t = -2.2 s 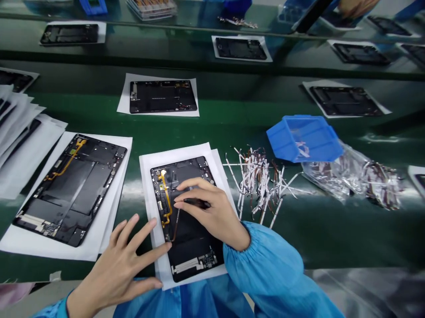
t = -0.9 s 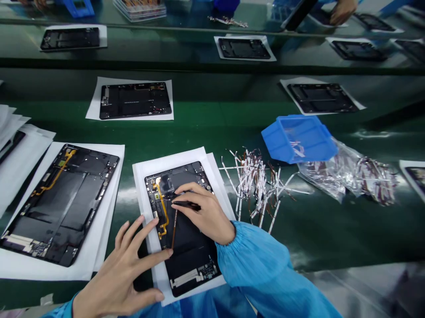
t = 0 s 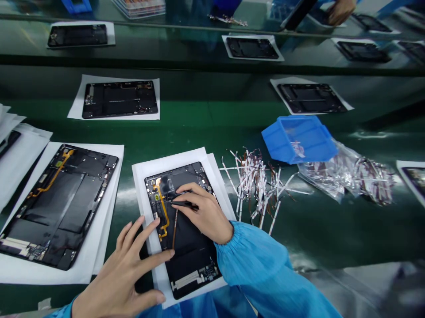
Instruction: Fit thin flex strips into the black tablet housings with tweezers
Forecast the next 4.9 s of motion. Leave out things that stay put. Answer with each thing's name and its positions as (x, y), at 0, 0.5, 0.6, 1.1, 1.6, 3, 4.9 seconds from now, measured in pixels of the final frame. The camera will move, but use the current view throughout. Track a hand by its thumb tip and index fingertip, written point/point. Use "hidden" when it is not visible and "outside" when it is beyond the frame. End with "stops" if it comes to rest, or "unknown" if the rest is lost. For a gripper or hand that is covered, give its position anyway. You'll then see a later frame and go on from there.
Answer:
black tweezers: (185, 204) (186, 202) (187, 202) (185, 201) (186, 200) (139, 99) (388, 175)
left hand: (161, 287)/(171, 248) (159, 269)/(176, 248) (157, 265)/(176, 247) (160, 265)/(177, 247) (161, 264)/(177, 247) (166, 214)/(176, 187) outside/(228, 276)
right hand: (175, 203)/(172, 203) (174, 201)/(176, 203) (175, 201)/(178, 203) (173, 201)/(176, 201) (174, 200)/(176, 200) (130, 109)/(136, 112) (368, 216)/(323, 178)

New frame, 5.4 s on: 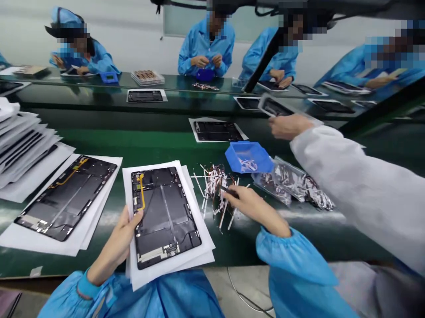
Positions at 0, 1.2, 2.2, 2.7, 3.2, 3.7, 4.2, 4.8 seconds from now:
black tweezers: (230, 192) (228, 228) (177, 234) (173, 231) (169, 230) (164, 222) stops
thin copper flex strip: hidden (206, 217) (146, 213) (151, 216) (152, 217) (149, 207) (151, 205) (154, 207)
left hand: (146, 206)/(142, 196) (181, 237)/(193, 220) (149, 218)/(155, 222) (150, 246)/(151, 234) (139, 252)/(144, 233) (128, 239)/(131, 236) (134, 231)/(135, 233) (135, 230)/(136, 232)
right hand: (223, 191)/(226, 196) (216, 223)/(221, 236) (158, 238)/(161, 234) (160, 233)/(165, 230) (152, 232)/(157, 229) (148, 221)/(152, 223) (147, 220)/(149, 221) (147, 219)/(149, 221)

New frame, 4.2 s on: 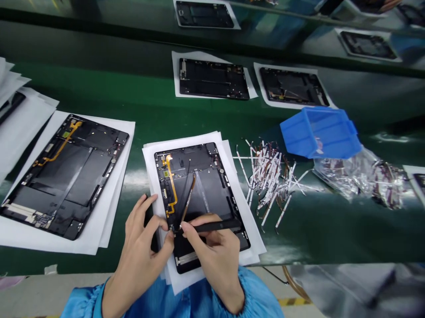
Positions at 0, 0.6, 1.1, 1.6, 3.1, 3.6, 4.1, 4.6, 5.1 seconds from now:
black tweezers: (210, 227) (211, 226) (210, 225) (212, 226) hidden hidden (281, 132) (241, 131) (259, 165)
black tablet housing on white sheet: hidden hidden hidden hidden outside (354, 290) (209, 220) (209, 214) (203, 212)
thin copper flex strip: (188, 201) (189, 201) (188, 198) (183, 201) (178, 207) hidden hidden hidden hidden
left hand: (163, 229)/(165, 233) (165, 228)/(166, 231) (167, 227)/(166, 231) (164, 228)/(166, 229) (146, 223)/(155, 221) unknown

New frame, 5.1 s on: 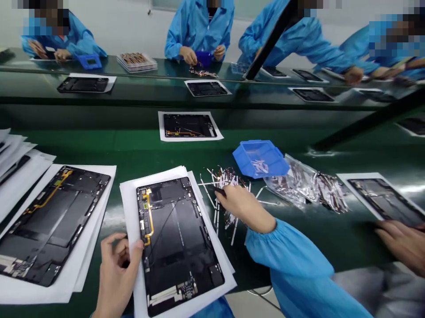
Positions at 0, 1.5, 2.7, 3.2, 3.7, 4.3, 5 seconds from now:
black tweezers: (220, 191) (197, 281) (195, 268) (199, 254) (184, 254) (176, 249) (178, 250)
thin copper flex strip: hidden (155, 267) (172, 249) (181, 234) (170, 235) (164, 229) (166, 231)
left hand: (139, 242)/(123, 237) (163, 283)/(171, 292) (152, 289)/(162, 278) (157, 242)/(157, 245) (139, 238)/(135, 221) (140, 260)/(140, 263) (140, 261)/(141, 263)
right hand: (219, 193)/(222, 199) (169, 293)/(172, 283) (170, 270)/(177, 273) (176, 250)/(183, 253) (164, 251)/(171, 252) (155, 249)/(162, 251) (155, 251)/(162, 252)

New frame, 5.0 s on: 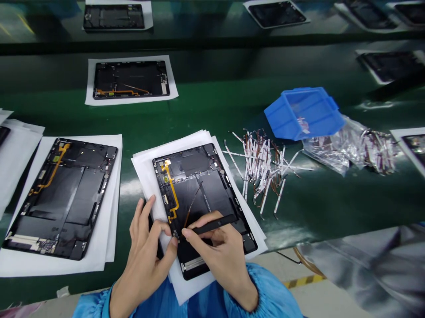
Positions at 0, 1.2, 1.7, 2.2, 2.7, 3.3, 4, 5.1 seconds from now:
black tweezers: (211, 225) (178, 236) (228, 285) (215, 272) (211, 276) (221, 309) (405, 83) (222, 279)
thin copper flex strip: (192, 205) (149, 263) (172, 252) (187, 277) (184, 278) (181, 280) hidden (185, 242)
left hand: (166, 234)/(168, 237) (152, 274)/(163, 262) (167, 257)/(173, 249) (179, 268)/(188, 262) (174, 267)/(185, 264) (157, 258)/(167, 238) (180, 271)/(180, 232) (166, 292)/(166, 212)
right hand: (185, 227)/(193, 229) (171, 239)/(178, 239) (181, 279)/(187, 276) (187, 260)/(188, 269) (185, 264)/(186, 276) (189, 277)/(179, 287) (403, 70)/(357, 96) (196, 243)/(184, 253)

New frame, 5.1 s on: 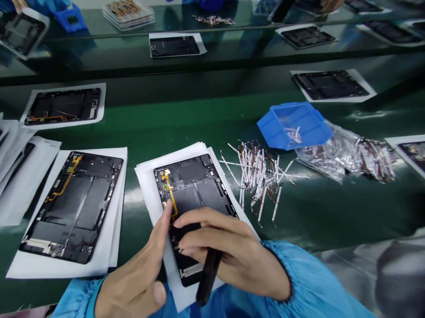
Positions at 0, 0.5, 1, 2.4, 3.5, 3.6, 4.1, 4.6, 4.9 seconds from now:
black tweezers: (209, 272) (205, 207) (199, 201) (197, 194) (197, 191) (196, 191) (198, 186) (221, 179) (213, 186)
thin copper flex strip: (179, 240) (185, 224) (184, 222) (184, 217) (184, 214) (184, 213) (185, 208) (185, 211) (184, 213)
left hand: (163, 287)/(165, 216) (166, 268)/(178, 243) (167, 272)/(180, 239) (170, 269)/(182, 237) (175, 258)/(184, 236) (175, 257)/(183, 236) (176, 220)/(183, 205) (177, 200)/(179, 178) (179, 185)/(178, 165)
right hand: (189, 242)/(178, 250) (191, 201)/(186, 202) (193, 196)/(185, 197) (187, 192)/(184, 191) (188, 188)/(186, 188) (188, 188)/(186, 188) (191, 185)/(190, 182) (201, 179)/(201, 180) (198, 184)/(196, 185)

